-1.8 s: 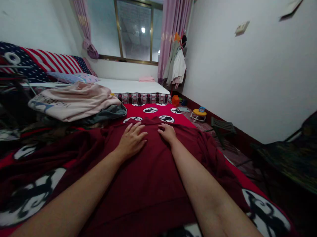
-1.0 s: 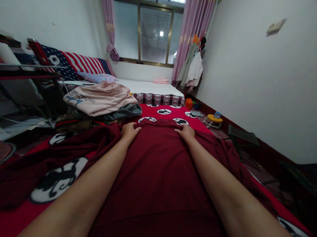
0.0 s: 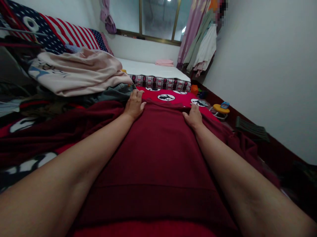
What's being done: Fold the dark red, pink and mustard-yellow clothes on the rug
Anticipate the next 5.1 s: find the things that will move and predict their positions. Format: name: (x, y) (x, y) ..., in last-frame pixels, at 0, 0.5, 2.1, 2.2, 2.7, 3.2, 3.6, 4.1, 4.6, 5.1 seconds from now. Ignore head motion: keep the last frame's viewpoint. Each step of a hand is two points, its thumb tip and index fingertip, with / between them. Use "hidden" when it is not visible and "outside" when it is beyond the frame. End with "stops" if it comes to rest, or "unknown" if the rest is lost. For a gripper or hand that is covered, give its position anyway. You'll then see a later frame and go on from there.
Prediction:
dark red sweatshirt: (158, 148) (156, 146) (162, 147) (163, 149) (164, 151) (162, 152) (175, 153) (175, 146) (179, 145) (172, 148)
left hand: (145, 102)/(144, 93) (123, 149)/(129, 136) outside (22, 65)/(8, 71) (144, 147)/(156, 108) (63, 188)/(75, 180) (138, 228)/(139, 210) (156, 145)/(159, 136) (157, 147)/(160, 137) (157, 148)/(160, 136)
right hand: (184, 112)/(190, 104) (191, 143)/(189, 133) (139, 168)/(135, 169) (124, 196)/(122, 196) (145, 169)/(136, 153) (159, 133)/(152, 129) (187, 124)/(182, 116) (183, 128)/(186, 112) (224, 118)/(227, 109) (130, 108)/(133, 103)

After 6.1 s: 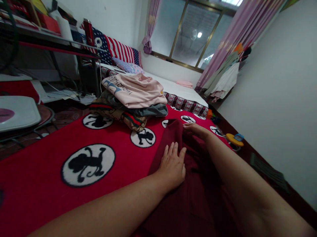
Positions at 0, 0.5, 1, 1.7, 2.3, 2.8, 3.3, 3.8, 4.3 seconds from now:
dark red sweatshirt: (196, 168) (197, 166) (194, 166) (191, 169) (200, 182) (209, 192) (210, 191) (207, 185) (202, 183)
left hand: (183, 165)/(185, 149) (184, 164)/(182, 147) (185, 165)/(183, 151) (187, 164)/(184, 150) (184, 164)/(183, 152) (177, 196)/(191, 205) (196, 194)/(202, 192) (189, 204)/(192, 180) (182, 165)/(179, 148)
right hand: (180, 127)/(181, 129) (195, 136)/(197, 139) (172, 122)/(168, 121) (168, 121)/(167, 120) (193, 158)/(186, 149) (196, 176)/(186, 167) (202, 165)/(195, 161) (208, 161)/(200, 159) (186, 156)/(183, 148)

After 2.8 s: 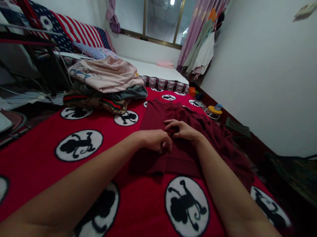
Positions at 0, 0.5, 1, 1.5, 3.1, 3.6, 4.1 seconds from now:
dark red sweatshirt: (183, 144) (184, 142) (184, 141) (180, 141) (185, 139) (182, 138) (178, 135)
left hand: (159, 151)/(170, 154) (172, 145)/(176, 143) (170, 154)/(171, 140) (164, 132)/(160, 121) (164, 132)/(162, 122) unknown
right hand: (173, 136)/(165, 131) (178, 127)/(172, 126) (184, 125)/(178, 125) (166, 125)/(164, 120) (200, 122)/(199, 118) unknown

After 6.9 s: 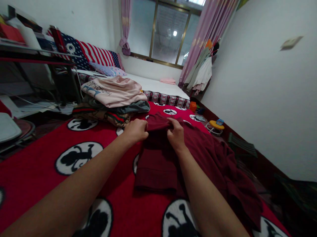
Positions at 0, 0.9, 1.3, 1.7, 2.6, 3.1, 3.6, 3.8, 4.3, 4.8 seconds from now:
dark red sweatshirt: (174, 151) (178, 152) (176, 153) (176, 154) (176, 154) (176, 155) (176, 154) (176, 155) (182, 155) (182, 155)
left hand: (145, 133)/(146, 131) (159, 135)/(159, 136) (161, 141)/(156, 130) (158, 137)/(154, 130) (158, 137)/(154, 131) (153, 135)/(154, 130) (151, 135)/(154, 131) (152, 135)/(155, 132) (159, 132)/(157, 127) (157, 133)/(152, 124)
right hand: (170, 130)/(166, 118) (183, 125)/(180, 124) (164, 132)/(165, 125) (160, 136)/(162, 130) unknown

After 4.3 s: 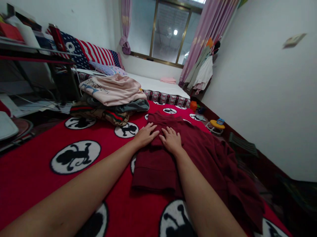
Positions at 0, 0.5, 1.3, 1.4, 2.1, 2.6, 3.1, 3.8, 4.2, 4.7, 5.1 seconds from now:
dark red sweatshirt: (174, 154) (174, 154) (174, 154) (174, 154) (184, 154) (178, 153) (172, 157) (171, 150) (168, 151) (164, 149) (164, 148)
left hand: (158, 131)/(157, 125) (156, 132)/(151, 123) (163, 147)/(163, 135) (163, 147)/(163, 135) (167, 147)/(171, 142) (167, 150)/(173, 149) (166, 157)/(169, 152) (151, 152)/(167, 145) (138, 127)/(148, 124) (138, 121)/(144, 121) (146, 129)/(145, 120)
right hand: (159, 135)/(162, 129) (160, 135)/(162, 129) (164, 141)/(163, 135) (170, 150)/(168, 141) (250, 136)/(248, 140) (155, 126)/(155, 130) (161, 138)/(158, 137) (215, 178)/(215, 171) (203, 173)/(202, 170) (186, 144)/(185, 144) (184, 124)/(189, 117)

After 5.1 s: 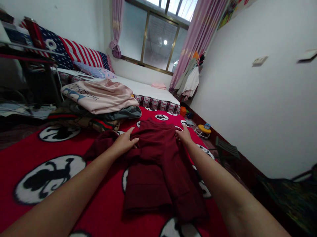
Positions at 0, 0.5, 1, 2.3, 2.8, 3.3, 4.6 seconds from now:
dark red sweatshirt: (158, 158) (156, 160) (156, 159) (162, 160) (152, 159) (152, 160) (164, 158)
left hand: (139, 139)/(137, 129) (142, 132)/(141, 123) (140, 142)/(140, 135) (164, 195)/(170, 195) (116, 131)/(105, 131) (129, 121)/(123, 123) (153, 156)/(156, 155)
right hand: (177, 132)/(181, 125) (179, 123)/(178, 122) (170, 140)/(169, 135) (167, 139)/(166, 129) (158, 144)/(158, 138) (158, 136)/(156, 132) (204, 134)/(203, 132)

